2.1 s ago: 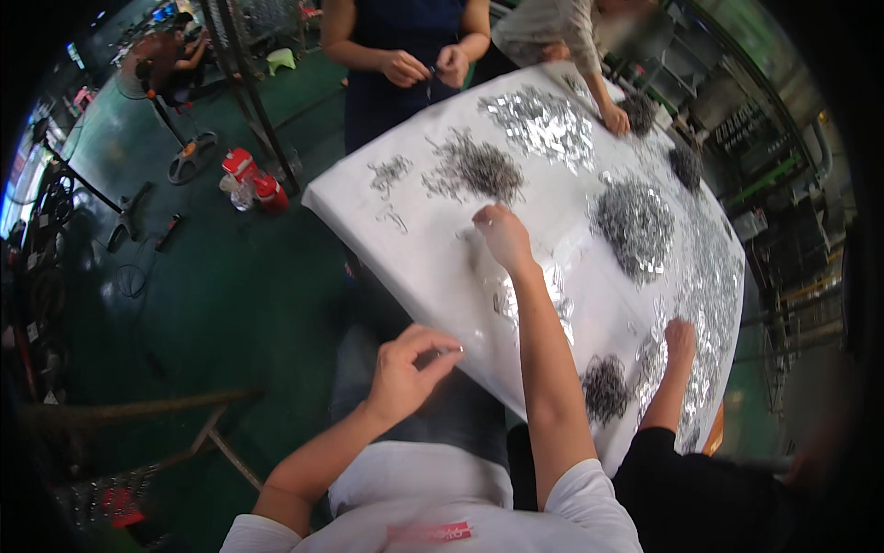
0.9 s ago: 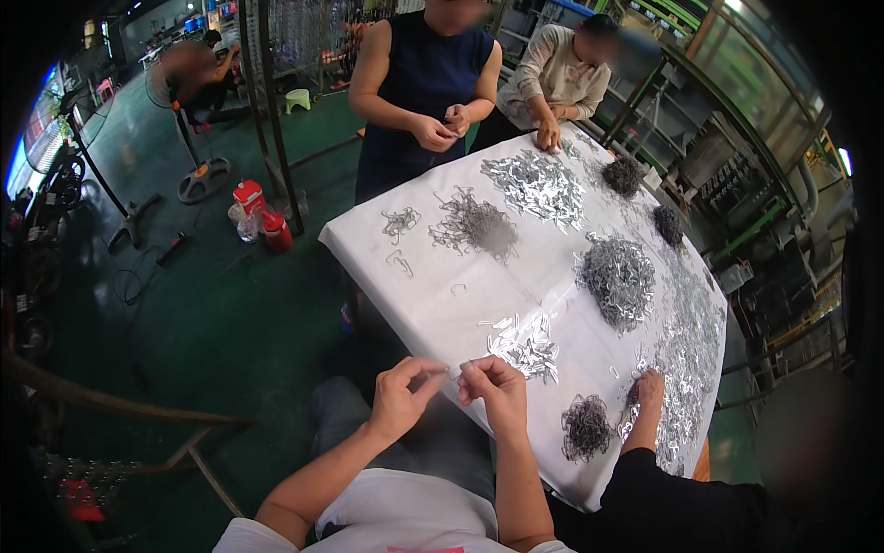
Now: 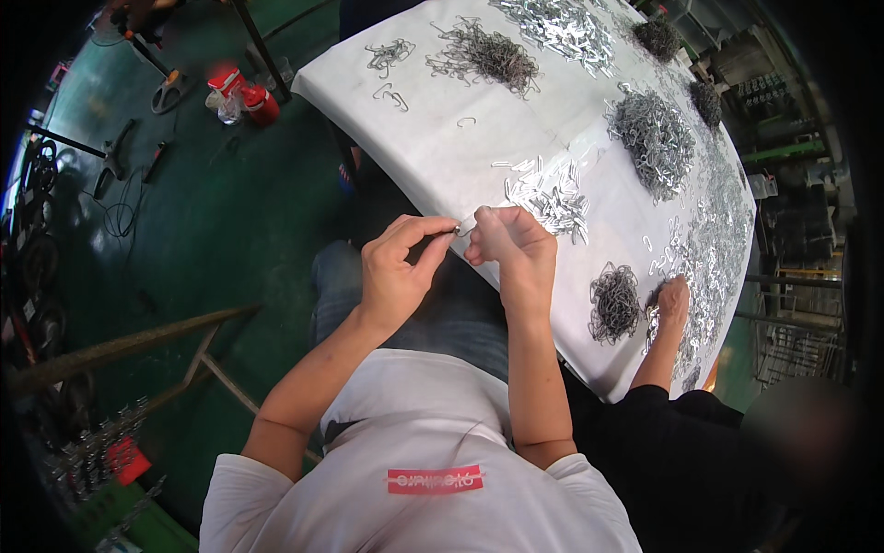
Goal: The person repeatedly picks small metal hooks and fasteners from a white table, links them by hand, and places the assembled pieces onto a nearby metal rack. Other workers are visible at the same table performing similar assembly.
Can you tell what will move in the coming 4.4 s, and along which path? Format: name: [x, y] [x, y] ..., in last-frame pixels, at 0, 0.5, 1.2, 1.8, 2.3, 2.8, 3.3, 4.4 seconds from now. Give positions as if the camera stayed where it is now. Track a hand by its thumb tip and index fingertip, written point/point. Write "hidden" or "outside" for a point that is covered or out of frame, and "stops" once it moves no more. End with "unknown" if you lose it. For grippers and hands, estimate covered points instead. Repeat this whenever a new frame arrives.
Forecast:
long chain of metal hooks and clips: [457, 231] [449, 247] [457, 255] [450, 232] [442, 236] [438, 235] [439, 231] [398, 199]
wire S-hook: [468, 225] [461, 244] [465, 245] hidden hidden hidden hidden hidden
flat silver clip: [500, 165] [500, 165] [474, 215] [450, 228] [440, 231] [437, 231] [437, 229] [394, 197]
wire S-hook: hidden hidden hidden hidden hidden [443, 68] [479, 108] [406, 176]
left hand: [445, 238]/[449, 222] [475, 176]/[482, 163] [464, 217]/[466, 208] [440, 242]/[440, 226] [434, 242]/[436, 227] [435, 245]/[430, 230] [441, 236]/[436, 226] [388, 214]/[382, 199]
right hand: [484, 209]/[479, 219] [465, 250]/[466, 245] [467, 256]/[469, 246] [479, 189]/[482, 174] [464, 115]/[463, 98] [450, 69]/[456, 67] [481, 113]/[482, 109] [407, 188]/[411, 185]

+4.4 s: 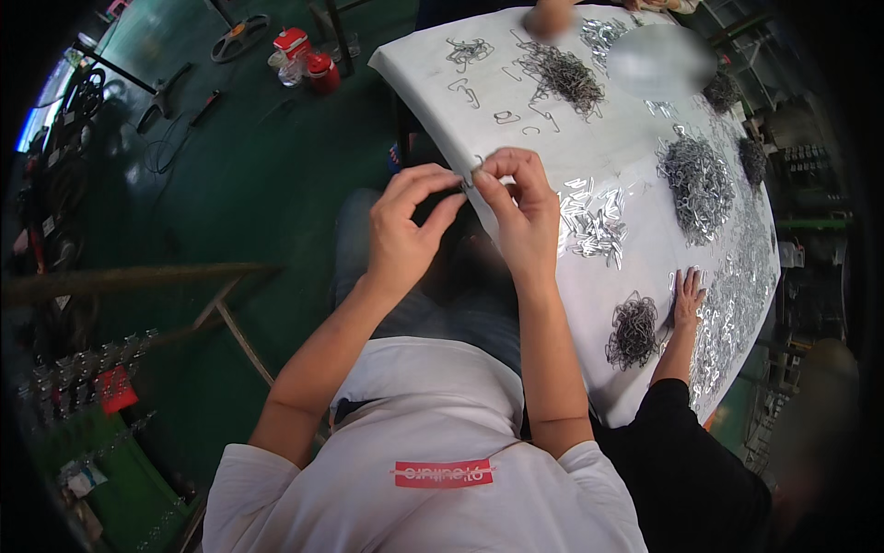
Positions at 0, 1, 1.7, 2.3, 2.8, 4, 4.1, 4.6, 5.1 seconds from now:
long chain of metal hooks and clips: [464, 185] [147, 271] hidden hidden hidden hidden hidden hidden hidden
left hand: [451, 198]/[449, 182] [344, 309]/[322, 302] [358, 369]/[355, 369] [354, 364]/[355, 368] unknown

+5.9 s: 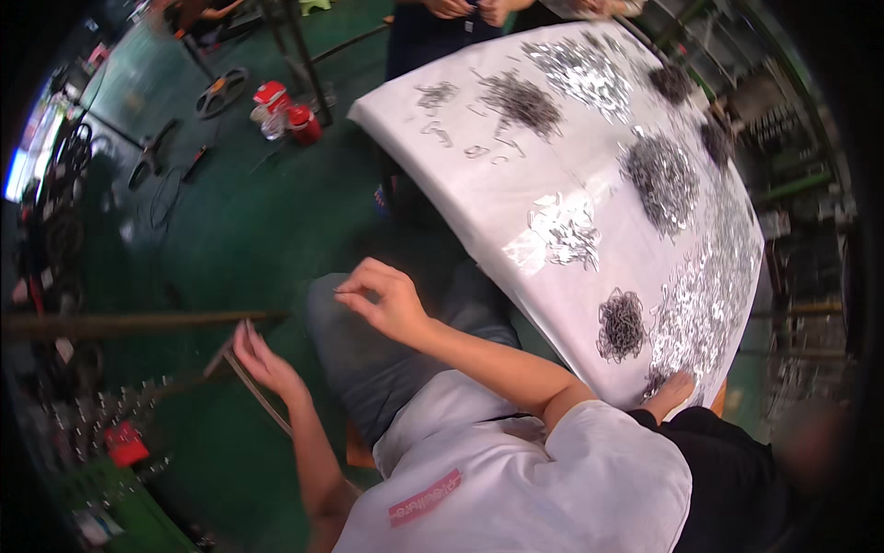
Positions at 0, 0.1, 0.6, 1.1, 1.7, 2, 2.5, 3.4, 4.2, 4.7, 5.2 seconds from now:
short chain of metal hooks and clips: [336, 294] [376, 282] [440, 283] [450, 264] [463, 238] [462, 235] [448, 218] [471, 232] [498, 257] [499, 258] [481, 233]
flat silver clip: hidden hidden hidden [532, 206] [461, 217] [465, 220] [447, 217] [469, 232] hidden hidden hidden
wire S-hook: hidden hidden [499, 160] [499, 160] [499, 160] [499, 160] [482, 155] [486, 218] [508, 254] [508, 252] [486, 228]
flat silver clip: hidden hidden hidden hidden hidden hidden hidden hidden [556, 203] [523, 188] [487, 212]
left hand: [262, 339]/[255, 328] [316, 243]/[311, 227] [532, 206]/[526, 201] [530, 201]/[527, 196] [460, 222]/[459, 217] [462, 222]/[461, 215] [443, 224]/[444, 215] [463, 238]/[466, 225] [552, 204]/[559, 200] [521, 193]/[519, 189] [481, 216]/[483, 207]
right hand: [341, 300]/[346, 296] [379, 289]/[383, 286] [425, 275]/[427, 258] [441, 275]/[445, 271] [465, 246]/[473, 249] [461, 242]/[467, 244] [484, 163]/[485, 158] [486, 223]/[498, 217] [502, 263]/[515, 263] [507, 256]/[516, 256] [485, 233]/[497, 233]

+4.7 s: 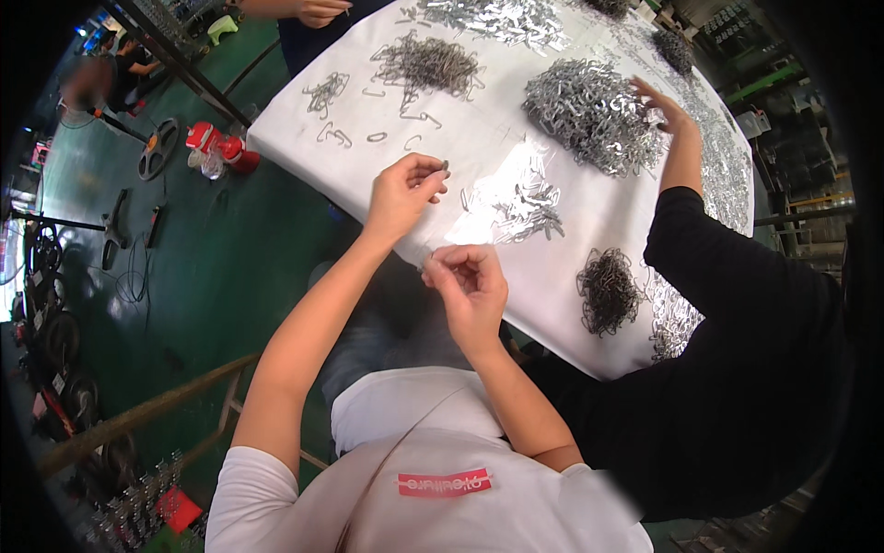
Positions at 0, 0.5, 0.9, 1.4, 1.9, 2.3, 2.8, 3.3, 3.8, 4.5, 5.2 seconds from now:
short chain of metal hooks and clips: [424, 268] [395, 245] [371, 226] [386, 247] [400, 254] [407, 278] [422, 284] [400, 271] [390, 246] [378, 244] [392, 259]
wire S-hook: [430, 261] [394, 240] hidden hidden hidden hidden hidden hidden hidden hidden hidden
flat silver clip: [445, 166] [392, 220] [369, 221] [383, 240] [396, 252] hidden hidden hidden hidden hidden hidden
wire S-hook: hidden hidden [437, 137] [426, 131] [410, 230] [414, 280] [426, 286] [406, 264] [395, 246] hidden hidden
flat silver clip: hidden hidden hidden hidden hidden hidden [464, 202] [405, 228] [385, 232] [376, 242] [389, 257]
wire S-hook: hidden hidden hidden hidden [396, 130] [396, 130] [396, 130] [396, 130] [396, 130] [402, 130] [403, 238]
left hand: [443, 174]/[442, 168] [386, 227]/[387, 215] [370, 235]/[366, 227] [380, 251]/[376, 242] [393, 260]/[389, 251] [413, 218]/[412, 208] [457, 204]/[458, 194] [399, 227]/[401, 220] [382, 240]/[378, 231] [373, 250]/[369, 240] [387, 267]/[382, 258]
right hand: [434, 263]/[446, 260] [401, 243]/[415, 239] [439, 142]/[444, 143] [432, 136]/[438, 129] [411, 243]/[430, 220] [414, 287]/[440, 273] [427, 292]/[447, 281] [410, 267]/[427, 258] [391, 255]/[408, 242] [399, 129]/[415, 129] [404, 242]/[406, 243]

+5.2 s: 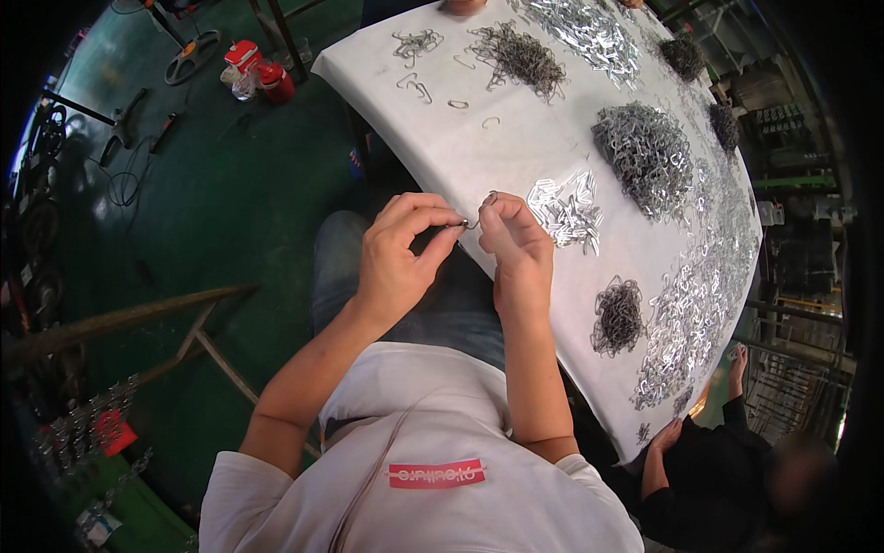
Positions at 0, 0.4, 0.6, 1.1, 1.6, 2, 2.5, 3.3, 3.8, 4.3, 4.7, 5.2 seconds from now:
short chain of metal hooks and clips: [464, 224] [469, 245] [475, 257] [480, 264] [455, 252] [457, 219] [436, 194] [436, 196] [447, 205] [444, 207] [441, 208] [439, 219]
wire S-hook: [485, 207] [480, 252] [483, 262] [487, 263] [464, 241] [458, 218] hidden hidden hidden hidden hidden hidden
flat silver clip: hidden hidden hidden [524, 178] [470, 159] [465, 198] [436, 187] [435, 194] [447, 203] [443, 205] [440, 207] [439, 218]
tangled clump of wire hooks: [522, 58] [522, 58] [522, 58] [522, 58] [522, 58] [522, 58] [522, 58] [528, 75] [541, 72] stops
left hand: [454, 231]/[454, 220] [472, 197]/[476, 189] [528, 195]/[522, 187] [503, 185]/[511, 178] [466, 167]/[472, 153] [454, 204]/[459, 187] [425, 195]/[429, 180] [425, 204]/[428, 187] [436, 214]/[441, 195] unknown
right hand: [484, 211]/[483, 214] [474, 256]/[482, 252] [477, 265]/[485, 262] [482, 267]/[489, 264] [467, 245]/[473, 244] [455, 225]/[465, 220] [474, 160]/[503, 137] [545, 75]/[551, 73] [554, 66]/[563, 65] [559, 51]/[565, 47] [476, 115]/[484, 97] [446, 111]/[474, 87]

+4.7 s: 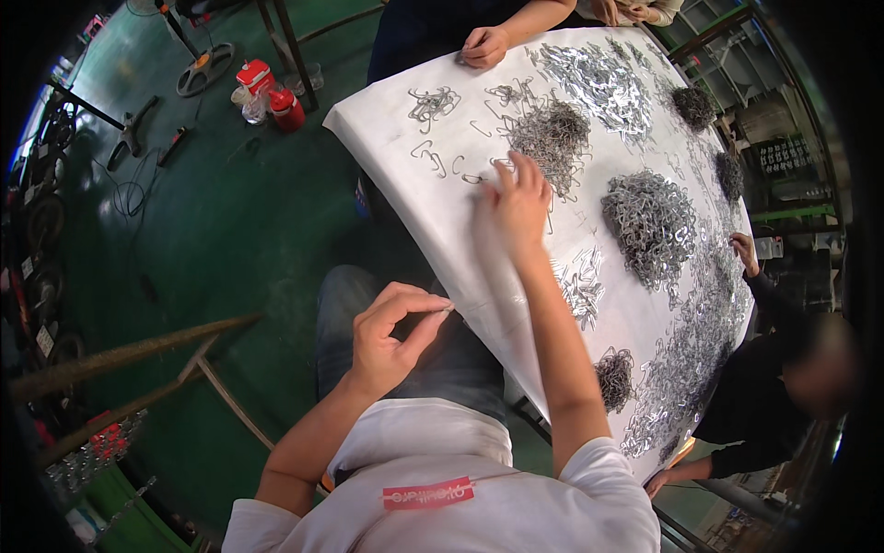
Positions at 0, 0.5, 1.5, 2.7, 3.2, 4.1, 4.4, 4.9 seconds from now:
short chain of metal hooks and clips: [452, 307] [449, 318] [462, 326] [448, 340] [462, 344] [486, 355] [478, 364] [476, 371]
flat silver clip: [450, 306] [449, 316] [460, 324] [447, 338] [461, 343] [483, 349] hidden hidden
wire S-hook: hidden hidden hidden [499, 201] [512, 275] [498, 349] [481, 367] [478, 371]
left hand: [439, 315]/[443, 302] [436, 324]/[442, 313] [448, 335]/[453, 323] [436, 342]/[444, 335] [448, 346]/[456, 339] [472, 358]/[477, 340] [488, 295]/[495, 286] [560, 266]/[554, 259]
right hand: [489, 185]/[497, 165] [459, 179]/[488, 151] [506, 188]/[518, 162] [497, 206]/[505, 202] [517, 280]/[512, 274] [496, 358]/[495, 356] [478, 373]/[480, 368] [478, 375]/[480, 370]

